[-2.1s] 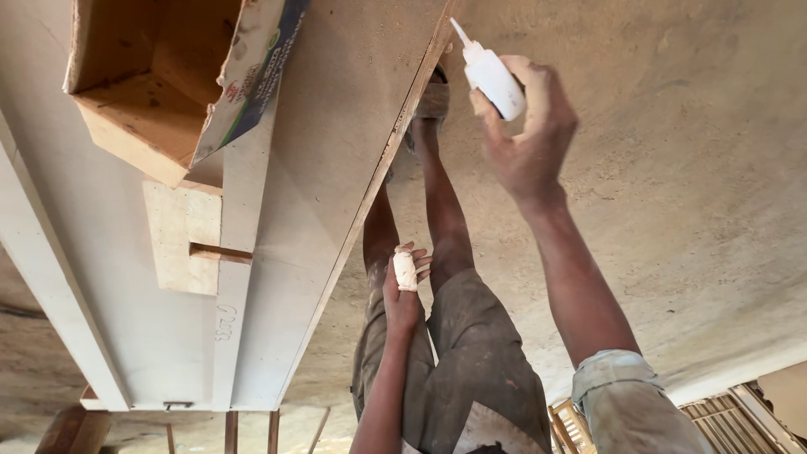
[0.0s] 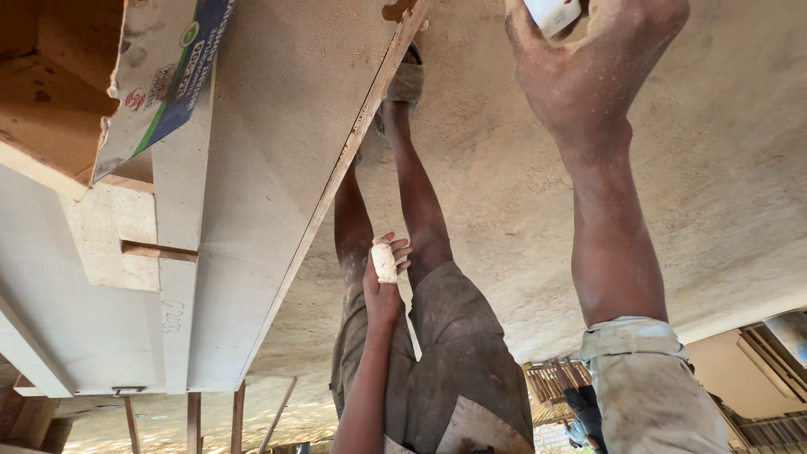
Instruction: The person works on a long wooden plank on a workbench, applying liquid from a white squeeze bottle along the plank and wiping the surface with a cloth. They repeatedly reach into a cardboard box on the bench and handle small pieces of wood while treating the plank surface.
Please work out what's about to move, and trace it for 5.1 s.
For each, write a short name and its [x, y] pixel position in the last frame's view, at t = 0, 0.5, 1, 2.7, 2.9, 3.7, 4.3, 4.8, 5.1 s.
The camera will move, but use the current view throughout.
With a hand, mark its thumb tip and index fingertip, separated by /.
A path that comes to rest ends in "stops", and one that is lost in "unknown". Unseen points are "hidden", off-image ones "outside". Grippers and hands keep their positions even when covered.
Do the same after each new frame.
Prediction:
white squeeze bottle: hidden [520, 26] [491, 62] [232, 118] stops
open cardboard box: [101, 88] [101, 88] [101, 88] hidden [86, 210] [163, 208] [127, 215] [82, 270] [82, 270]
left hand: [387, 253]/[393, 235] [392, 253]/[397, 236] [393, 258]/[398, 239] [403, 257]/[401, 232] [421, 246]/[415, 221] [414, 228]/[406, 210] [377, 249]/[381, 232] [369, 261]/[376, 239] [375, 254]/[378, 232]

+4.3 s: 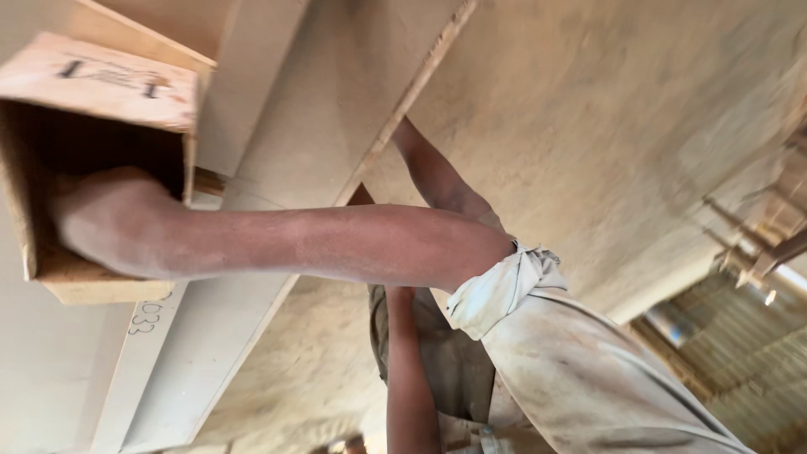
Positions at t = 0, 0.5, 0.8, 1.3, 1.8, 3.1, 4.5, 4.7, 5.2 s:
left hand: [384, 224]/[382, 209] [395, 221]/[393, 205] [405, 211]/[398, 194] [401, 209]/[397, 198] [407, 208]/[400, 196] [377, 214]/[382, 198] [373, 262]/[345, 234] [374, 262]/[349, 233] [381, 257]/[357, 235]
right hand: [66, 221]/[74, 218] [483, 24]/[478, 27] outside outside outside [124, 226]/[123, 226] outside [448, 14]/outside [456, 0]/outside

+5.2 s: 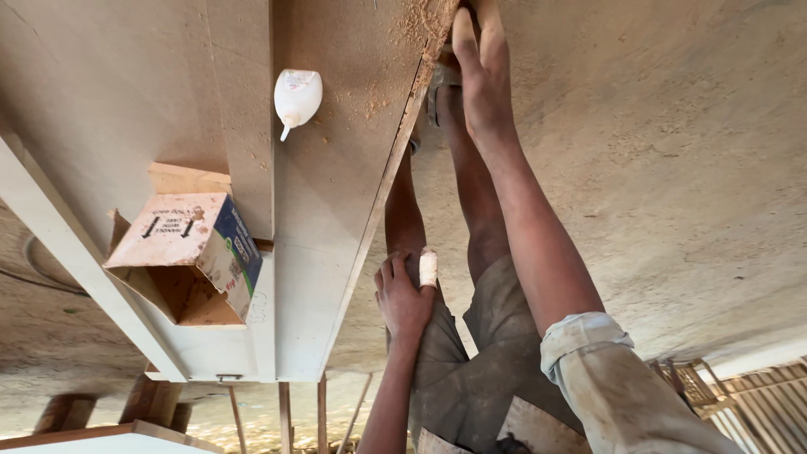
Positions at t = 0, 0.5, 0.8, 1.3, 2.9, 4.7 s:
left hand: [428, 275]/[407, 253] [428, 280]/[406, 253] [427, 280]/[406, 253] [425, 281]/[404, 253] [445, 276]/[419, 251] [442, 277]/[420, 251]
right hand: [449, 33]/outside [426, 64]/[448, 27] [469, 96]/[480, 62] [459, 85]/[482, 60] [442, 34]/outside [458, 128]/[442, 48]

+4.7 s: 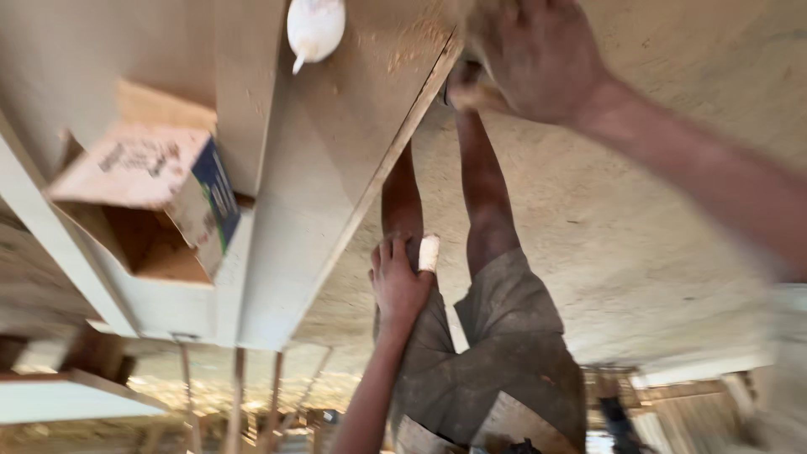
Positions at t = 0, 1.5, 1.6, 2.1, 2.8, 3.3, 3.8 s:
left hand: [428, 264]/[409, 234] [452, 214]/[423, 199] [449, 215]/[421, 200] [458, 233]/[422, 215] [442, 240]/[422, 220] stops
right hand: [473, 108]/[472, 15] [223, 150]/[219, 147] [235, 164]/[237, 160] [194, 247]/[218, 252] [465, 48]/[495, 17] [463, 53]/[483, 13] [474, 65]/[477, 22]

